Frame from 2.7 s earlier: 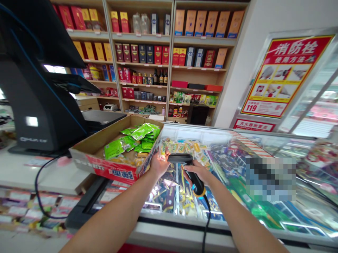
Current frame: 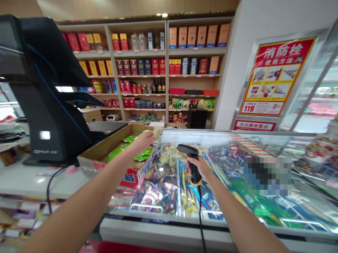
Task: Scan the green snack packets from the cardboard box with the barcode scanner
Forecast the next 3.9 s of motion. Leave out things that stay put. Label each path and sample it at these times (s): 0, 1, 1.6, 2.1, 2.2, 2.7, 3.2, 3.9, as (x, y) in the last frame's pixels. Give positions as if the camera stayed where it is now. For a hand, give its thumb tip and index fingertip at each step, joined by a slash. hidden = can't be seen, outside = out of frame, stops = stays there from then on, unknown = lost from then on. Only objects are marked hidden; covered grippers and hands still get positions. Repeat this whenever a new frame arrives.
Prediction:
black and yellow barcode scanner: (193, 162) (192, 166) (210, 150) (216, 148) (213, 149) (196, 157) stops
small yellow snack packet: hidden (167, 154) (178, 143) (194, 149) hidden hidden hidden hidden
small yellow snack packet: hidden hidden hidden hidden hidden hidden (140, 164) (166, 147)
right hand: (187, 158)/(187, 161) (184, 164)/(188, 169) (208, 145)/(206, 147) (215, 144)/(212, 145) (212, 144)/(209, 146) (192, 154)/(191, 156) stops

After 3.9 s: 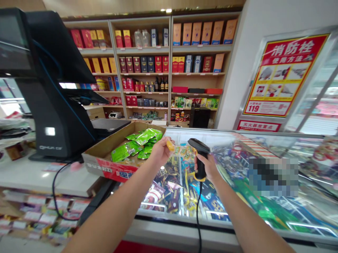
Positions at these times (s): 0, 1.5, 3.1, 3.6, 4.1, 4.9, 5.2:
black and yellow barcode scanner: (200, 157) (197, 166) (201, 158) (200, 158) (199, 159) (198, 162) (197, 163)
small yellow snack packet: (170, 145) (173, 153) hidden hidden hidden hidden hidden
left hand: (170, 137)/(168, 139) (177, 160)/(180, 143) (144, 147)/(146, 143) unknown
right hand: (196, 154)/(195, 155) (192, 161)/(190, 164) (197, 153)/(195, 154) (197, 153)/(195, 155) (196, 154)/(194, 155) (194, 155)/(192, 158) (192, 157)/(190, 159)

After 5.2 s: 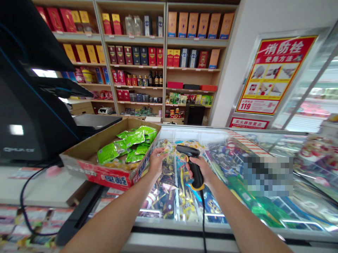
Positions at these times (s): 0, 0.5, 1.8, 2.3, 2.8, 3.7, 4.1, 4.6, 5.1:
small yellow snack packet: hidden hidden hidden (142, 130) (165, 152) (169, 150) (168, 150) (168, 149) hidden
left hand: (168, 153)/(161, 152) (168, 153)/(162, 152) (122, 155)/(118, 154) (135, 128)/(133, 128) (165, 145)/(163, 144) (172, 155)/(173, 145) (171, 154)/(170, 143) (170, 153)/(169, 144) unknown

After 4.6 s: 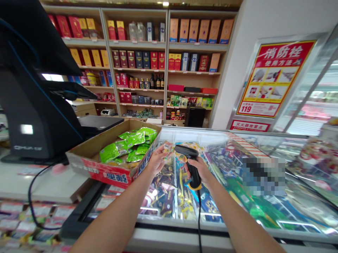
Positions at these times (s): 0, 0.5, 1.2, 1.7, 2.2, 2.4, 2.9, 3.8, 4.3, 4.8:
black and yellow barcode scanner: (191, 164) (194, 158) (194, 158) (194, 160) (196, 158) (195, 158) (191, 164) (191, 163) (195, 159) (194, 159)
small yellow snack packet: hidden hidden hidden hidden (169, 146) (167, 148) (166, 155) (166, 151) (172, 148) hidden
right hand: (187, 159)/(186, 162) (191, 154)/(189, 156) (191, 154)/(189, 156) (191, 155)/(189, 156) (193, 153)/(190, 154) (192, 154)/(190, 155) (187, 160)/(184, 161) (187, 159)/(185, 161) (191, 154)/(190, 156) (190, 155)/(189, 156)

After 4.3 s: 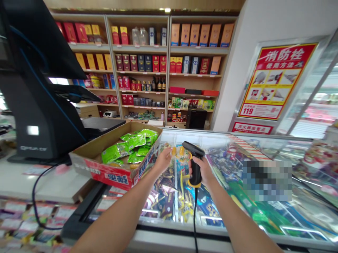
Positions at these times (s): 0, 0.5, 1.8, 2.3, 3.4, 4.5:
small yellow snack packet: hidden hidden (168, 150) (164, 159) (167, 150) (178, 148)
left hand: (172, 156)/(170, 149) (142, 158)/(147, 154) (162, 147)/(162, 145) (162, 152)/(160, 152) (168, 152)/(163, 148) (180, 147)/(176, 145)

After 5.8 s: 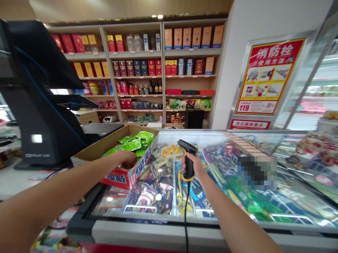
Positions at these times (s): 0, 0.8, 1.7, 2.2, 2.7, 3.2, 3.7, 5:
black and yellow barcode scanner: (189, 157) (189, 157) (182, 166) (184, 164) (185, 160) (188, 158) (187, 158) (184, 161)
small yellow snack packet: hidden (167, 144) (161, 152) (159, 151) (160, 151) hidden hidden hidden
right hand: (186, 153)/(184, 155) (186, 153)/(184, 155) (177, 164)/(178, 168) (179, 161)/(179, 163) (181, 157)/(180, 159) (184, 154)/(183, 156) (184, 154)/(183, 156) (179, 160)/(179, 162)

